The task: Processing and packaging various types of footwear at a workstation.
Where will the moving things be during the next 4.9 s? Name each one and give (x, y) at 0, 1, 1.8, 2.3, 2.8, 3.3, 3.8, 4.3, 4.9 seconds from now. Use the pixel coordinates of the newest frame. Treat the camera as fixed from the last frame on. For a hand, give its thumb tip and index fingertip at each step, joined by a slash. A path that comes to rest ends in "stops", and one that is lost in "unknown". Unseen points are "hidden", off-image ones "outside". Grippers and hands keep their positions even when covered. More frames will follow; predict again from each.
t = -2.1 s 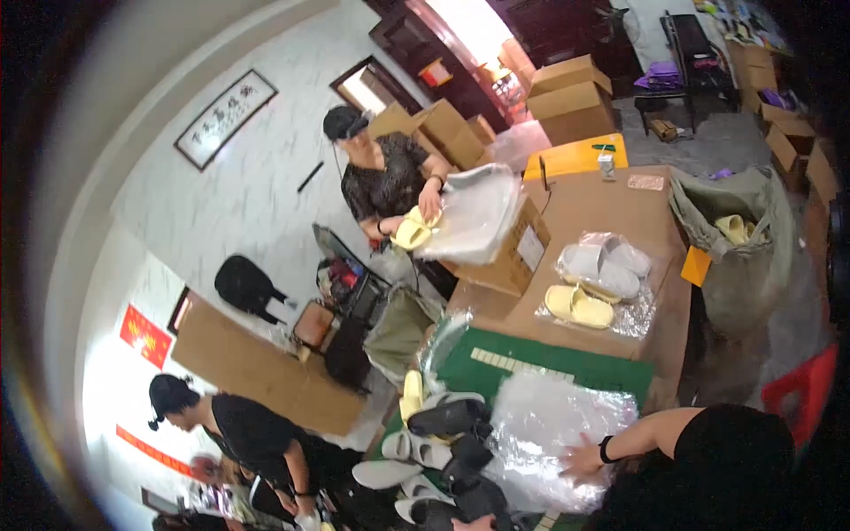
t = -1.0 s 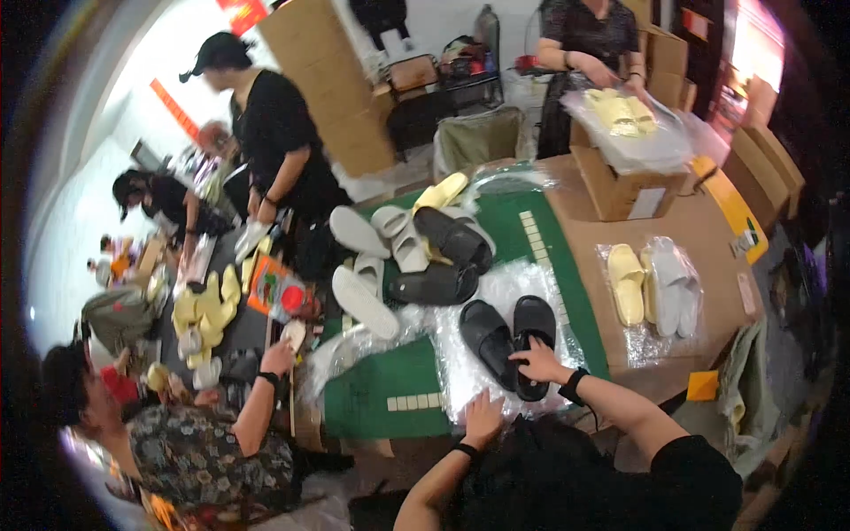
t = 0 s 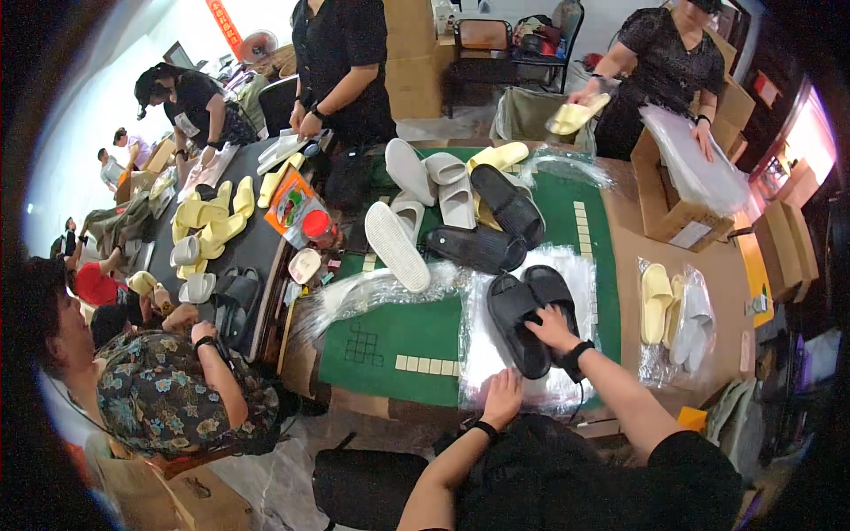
pair of black slippers: (534, 320) (603, 418) (597, 415) (568, 389) (545, 363) (551, 364) (538, 363) (573, 367) (581, 374)
clear plastic bag: hidden hidden hidden hidden hidden hidden (512, 314) (504, 320) (481, 317)
left hand: (517, 392)/(518, 374) (515, 378)/(500, 346) (485, 374)/(508, 364) (481, 374)/(476, 355) (486, 442)/(494, 437) (513, 368)/(491, 371) (504, 362)/(491, 355) (463, 347)/(457, 338) (434, 333)/(428, 331)
right hand: (528, 327)/(538, 316) (618, 419)/(608, 416) (611, 414)/(602, 410) (581, 385)/(571, 385) (558, 355)/(556, 364) (566, 352)/(558, 357) (553, 358)/(544, 362) (587, 362)/(577, 365) (598, 365)/(588, 369)

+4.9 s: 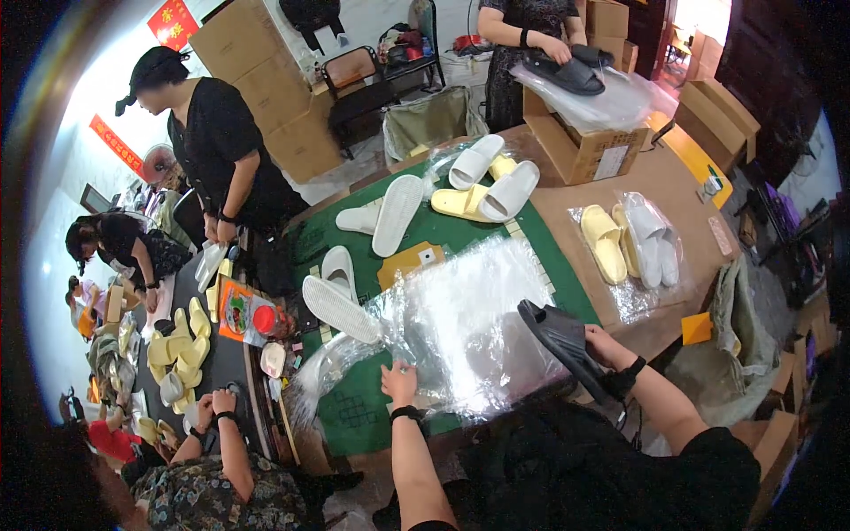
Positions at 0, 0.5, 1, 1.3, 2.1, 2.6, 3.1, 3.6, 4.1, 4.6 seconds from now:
pair of black slippers: (563, 345) (579, 323) (570, 338) (573, 385) (573, 367) (552, 341) (532, 291) (518, 308) (623, 215) (627, 198)
clear plastic bag: (449, 335) (496, 309) (510, 311) (502, 310) (509, 305) (512, 305) (531, 291) (539, 300) (632, 212) (626, 203)
left hand: (413, 368)/(408, 369) (473, 368)/(466, 366) (527, 394)/(528, 371) (519, 382)/(515, 360) (510, 359)/(508, 343) (537, 362)/(542, 344) (562, 367)/(569, 350) (553, 329)/(555, 312) (550, 355)/(545, 330) (520, 380)/(522, 362)
right hand: (575, 330)/(568, 338) (593, 314)/(585, 315) (583, 333)/(574, 335) (601, 389)/(587, 384) (572, 382)/(574, 371) (551, 363)/(555, 354) (529, 313)/(533, 304) (540, 362)/(535, 337) (649, 182)/(651, 190) (572, 306)/(570, 288)

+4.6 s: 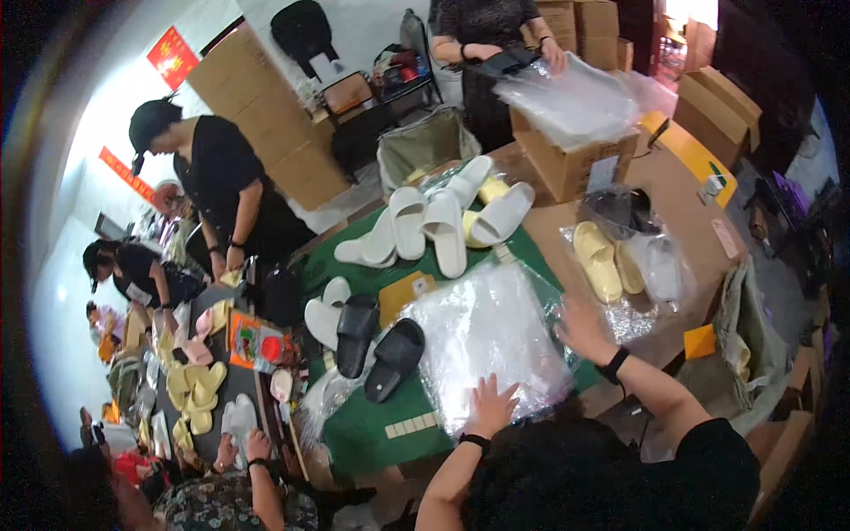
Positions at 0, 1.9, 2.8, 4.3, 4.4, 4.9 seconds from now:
pair of black slippers: (376, 346) (379, 344) (481, 341) (549, 418) (544, 422) (538, 404)
left hand: (515, 402)/(516, 385) (383, 359)/(364, 341) (466, 341)/(460, 344) (488, 401)/(487, 377) (486, 400)/(484, 379) (483, 377)/(473, 381)
right hand: (561, 330)/(559, 311) (505, 396)/(495, 374) (517, 405)/(507, 393) (575, 417)/(561, 417) (570, 419)/(557, 420) (559, 414)/(554, 405)

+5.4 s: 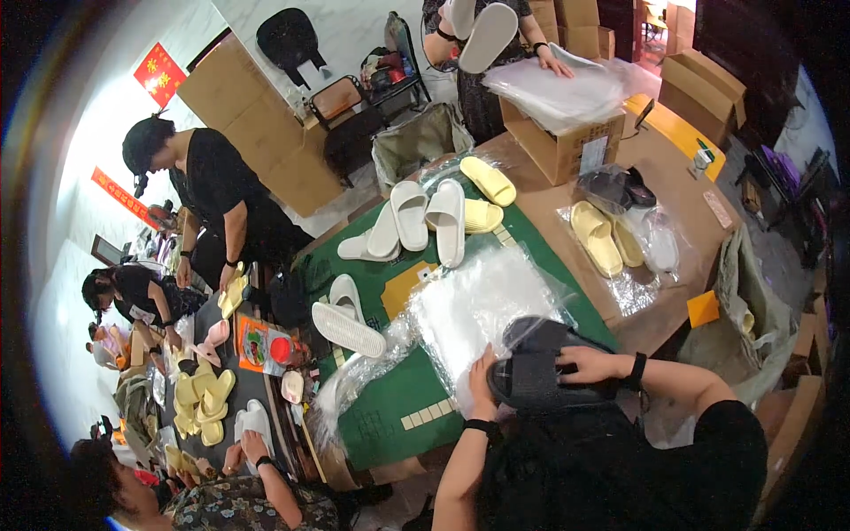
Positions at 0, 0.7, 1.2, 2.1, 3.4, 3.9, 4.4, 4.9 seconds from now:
pair of black slippers: (550, 366) (551, 333) (497, 294) (574, 155) (614, 185) stops
pair of off-white slippers: (347, 320) (347, 320) (347, 320) (347, 320) (347, 316) (332, 319) (420, 281) (501, 316)
clear plastic bag: (489, 325) (502, 321) (511, 308) (592, 148) (621, 189) stops
left hand: (499, 362)/(492, 346) (522, 365)/(521, 339) (544, 368)/(546, 339) (528, 365)/(526, 356) (398, 335)/(380, 323) (352, 340)/(343, 338) (450, 356)/(443, 357) (502, 382)/(484, 374)
right hand: (563, 383)/(557, 366) (549, 357)/(548, 340) (507, 318)/(498, 302) (612, 137)/(613, 129) (526, 400)/(516, 388) (523, 399)/(514, 387) (521, 329)/(517, 322) (550, 309)/(562, 282)

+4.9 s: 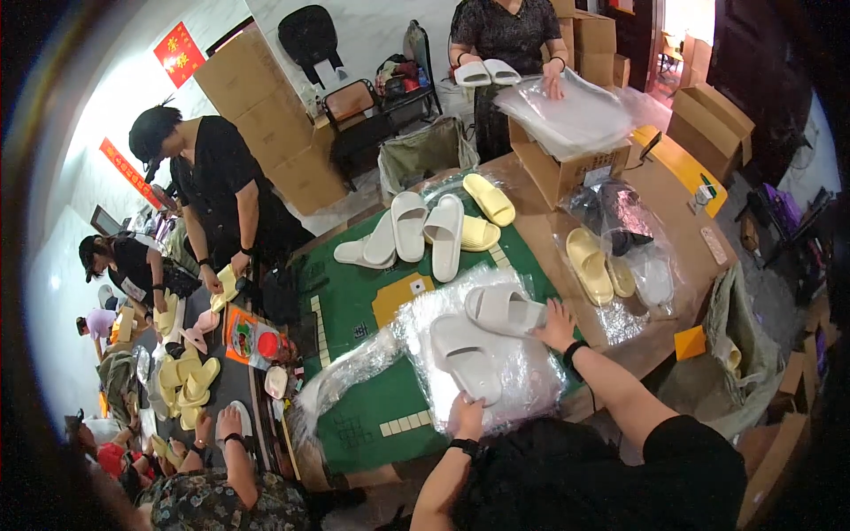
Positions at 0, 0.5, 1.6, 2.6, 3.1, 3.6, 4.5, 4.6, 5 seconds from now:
pair of off-white slippers: (485, 336) (475, 352) (474, 379) (561, 403) (552, 416) (554, 415) (543, 375) (544, 372) (551, 368)
left hand: (481, 400)/(463, 391) (501, 403)/(494, 399) (510, 429)/(509, 416) (508, 399)/(511, 379) (501, 399)/(487, 374) (501, 400)/(491, 390) (488, 370)/(486, 366) (488, 371)/(485, 368) (506, 386)/(499, 374)
right hand: (534, 332)/(548, 306) (517, 364)/(522, 351) (490, 422)/(484, 402) (577, 398)/(565, 394) (568, 412)/(558, 409) (571, 411)/(561, 408) (548, 392)/(547, 382) (550, 387)/(551, 379) (554, 381)/(559, 374)

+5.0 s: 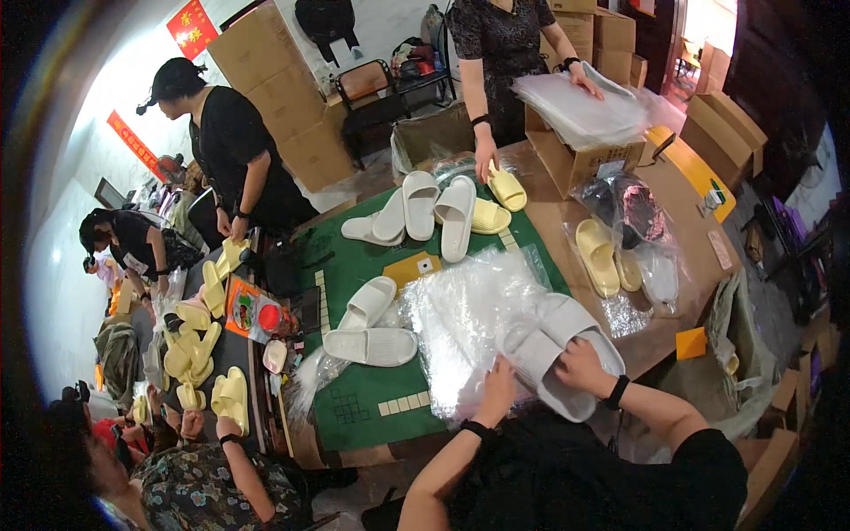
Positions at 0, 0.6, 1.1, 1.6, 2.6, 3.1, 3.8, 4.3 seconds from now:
pair of off-white slippers: (560, 353) (555, 353) (541, 350) (521, 323) (514, 338) (536, 332) (540, 232) (590, 231)
clear plastic bag: (491, 325) (502, 319) (512, 316) (514, 316) (513, 334) (532, 333) (537, 246) (603, 231)
left hand: (512, 370)/(506, 357) (518, 375)/(523, 354) (511, 374)/(510, 369) (508, 379)/(513, 354) (511, 346)/(511, 344) (503, 337)/(505, 337) (507, 366)/(504, 355) (512, 389)/(509, 372)
right hand: (560, 369)/(565, 361) (544, 370)/(547, 362) (540, 361)/(548, 355) (524, 349)/(531, 340) (505, 330)/(500, 318) (567, 310)/(563, 302) (582, 169)/(569, 178) (634, 199)/(636, 198)

